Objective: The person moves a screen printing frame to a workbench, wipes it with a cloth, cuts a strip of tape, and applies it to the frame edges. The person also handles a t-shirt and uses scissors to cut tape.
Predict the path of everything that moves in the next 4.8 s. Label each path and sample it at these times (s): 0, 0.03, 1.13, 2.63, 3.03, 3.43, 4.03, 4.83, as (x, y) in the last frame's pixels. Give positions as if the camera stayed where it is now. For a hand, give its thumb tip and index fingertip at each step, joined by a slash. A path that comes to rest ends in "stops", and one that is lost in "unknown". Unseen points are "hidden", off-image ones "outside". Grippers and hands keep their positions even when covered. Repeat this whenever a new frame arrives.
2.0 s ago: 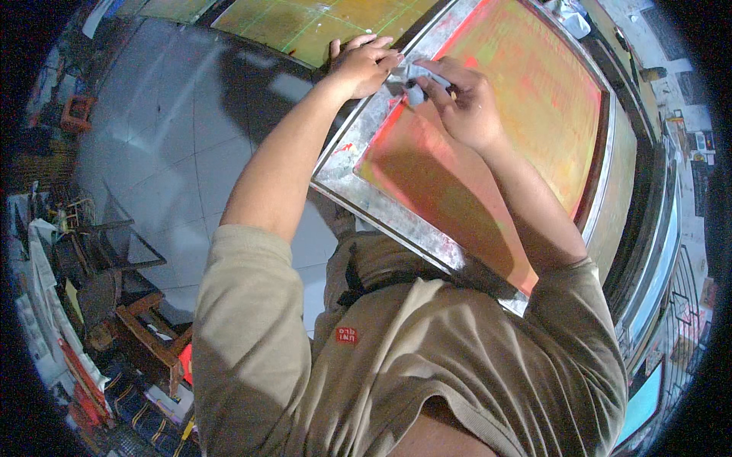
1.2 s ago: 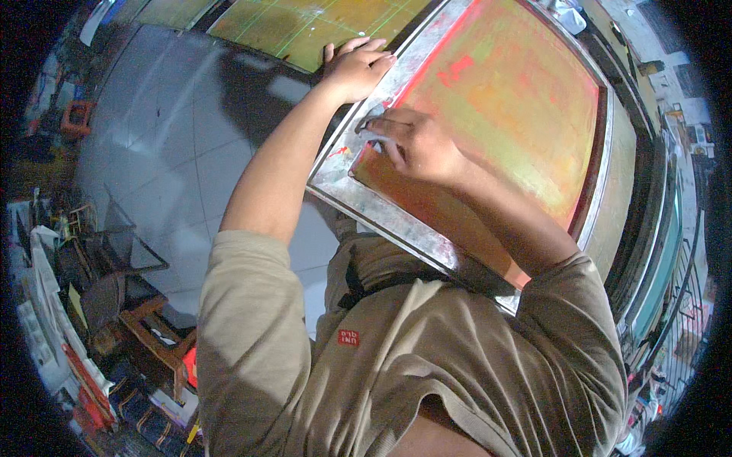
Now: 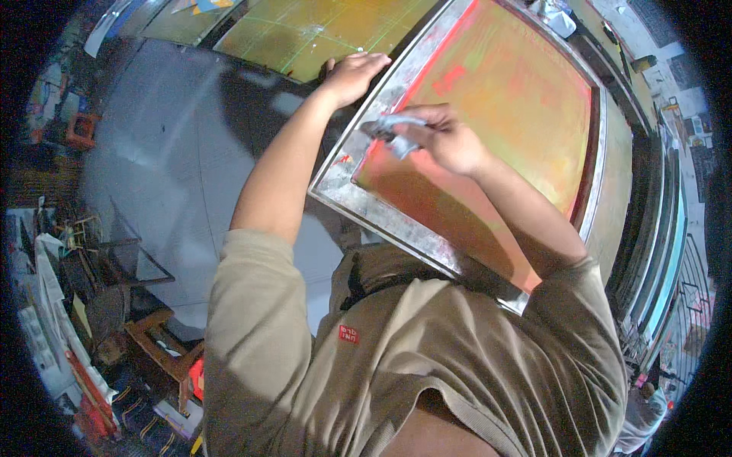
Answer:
crumpled gray cloth: (392, 133) (402, 128) (435, 80) (386, 85) (440, 18) (458, 31) (444, 82) (493, 58)
left hand: (377, 56)/(383, 56) (366, 48)/(378, 50) (283, 133)/(299, 137) (358, 120)/(354, 135) (364, 136)/(335, 137) (366, 140)/(350, 144) stops
right hand: (395, 142)/(380, 135) (406, 130)/(391, 127) (451, 80)/(446, 75) (405, 96)/(399, 89) (447, 32)/(447, 30) (460, 38)/(462, 43) (449, 86)/(438, 77) (441, 75)/(440, 70)

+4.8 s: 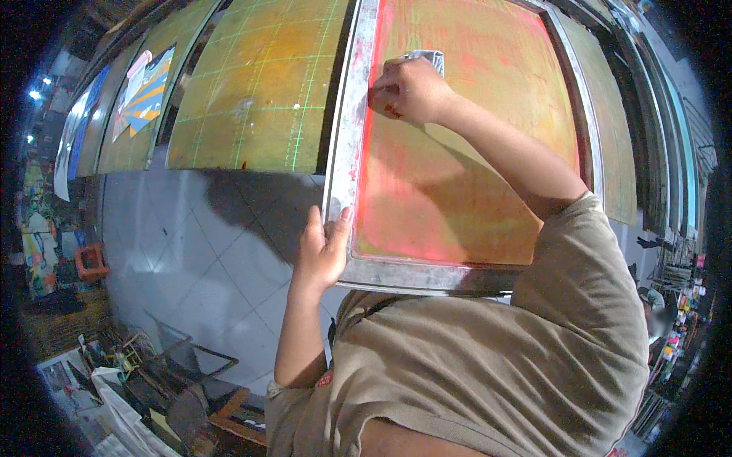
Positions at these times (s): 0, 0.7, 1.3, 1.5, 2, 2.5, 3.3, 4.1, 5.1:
thin red strip of tape scrap: hidden hidden hidden hidden hidden (372, 104) (389, 154) (442, 174) (441, 269)
left hand: (349, 208)/(334, 214) (348, 209)/(334, 213) (356, 215)/(338, 217) (353, 215)/(337, 218) (350, 212)/(337, 217) (348, 211)/(339, 214) (337, 206)/(329, 207) (384, 217)/(371, 193) (414, 286)/(411, 271)
right hand: (386, 96)/(383, 91) (388, 94)/(387, 91) (379, 99)/(378, 93) (380, 98)/(380, 93) (382, 98)/(379, 95) (384, 109)/(382, 108) (401, 163)/(398, 161) (472, 194)/(465, 194) (489, 266)/(472, 262)

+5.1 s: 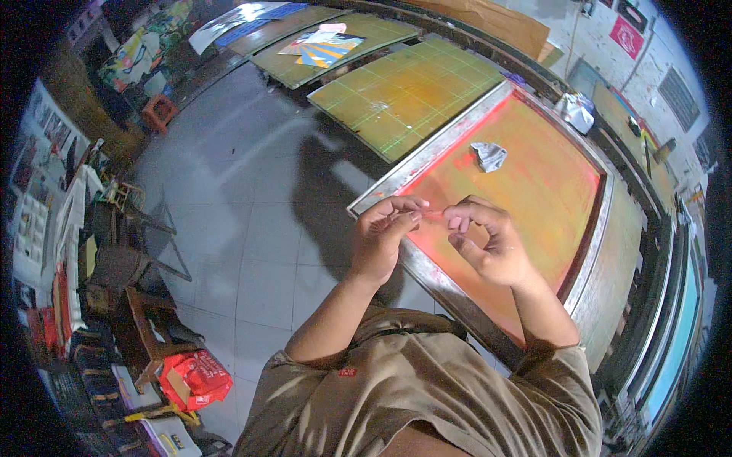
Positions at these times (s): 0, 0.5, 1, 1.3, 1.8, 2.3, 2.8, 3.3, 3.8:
thin red strip of tape scrap: (431, 214) (353, 148) (358, 104) (371, 107) (355, 126) (378, 127) (401, 127) (413, 133) (419, 139)
left hand: (412, 215)/(416, 205) (340, 146)/(337, 141) (353, 104)/(351, 92) (362, 102)/(366, 92) (347, 116)/(363, 110) (320, 105)/(357, 107) (332, 105)/(381, 113) (340, 104)/(393, 114) (343, 109)/(393, 120)
right hand: (458, 238)/(450, 218) (455, 195)/(459, 161) (433, 169)/(443, 143) (411, 142)/(414, 123) (363, 128)/(359, 116) (382, 132)/(381, 123) (406, 125)/(402, 128) (421, 130)/(417, 128) (418, 142)/(418, 137)

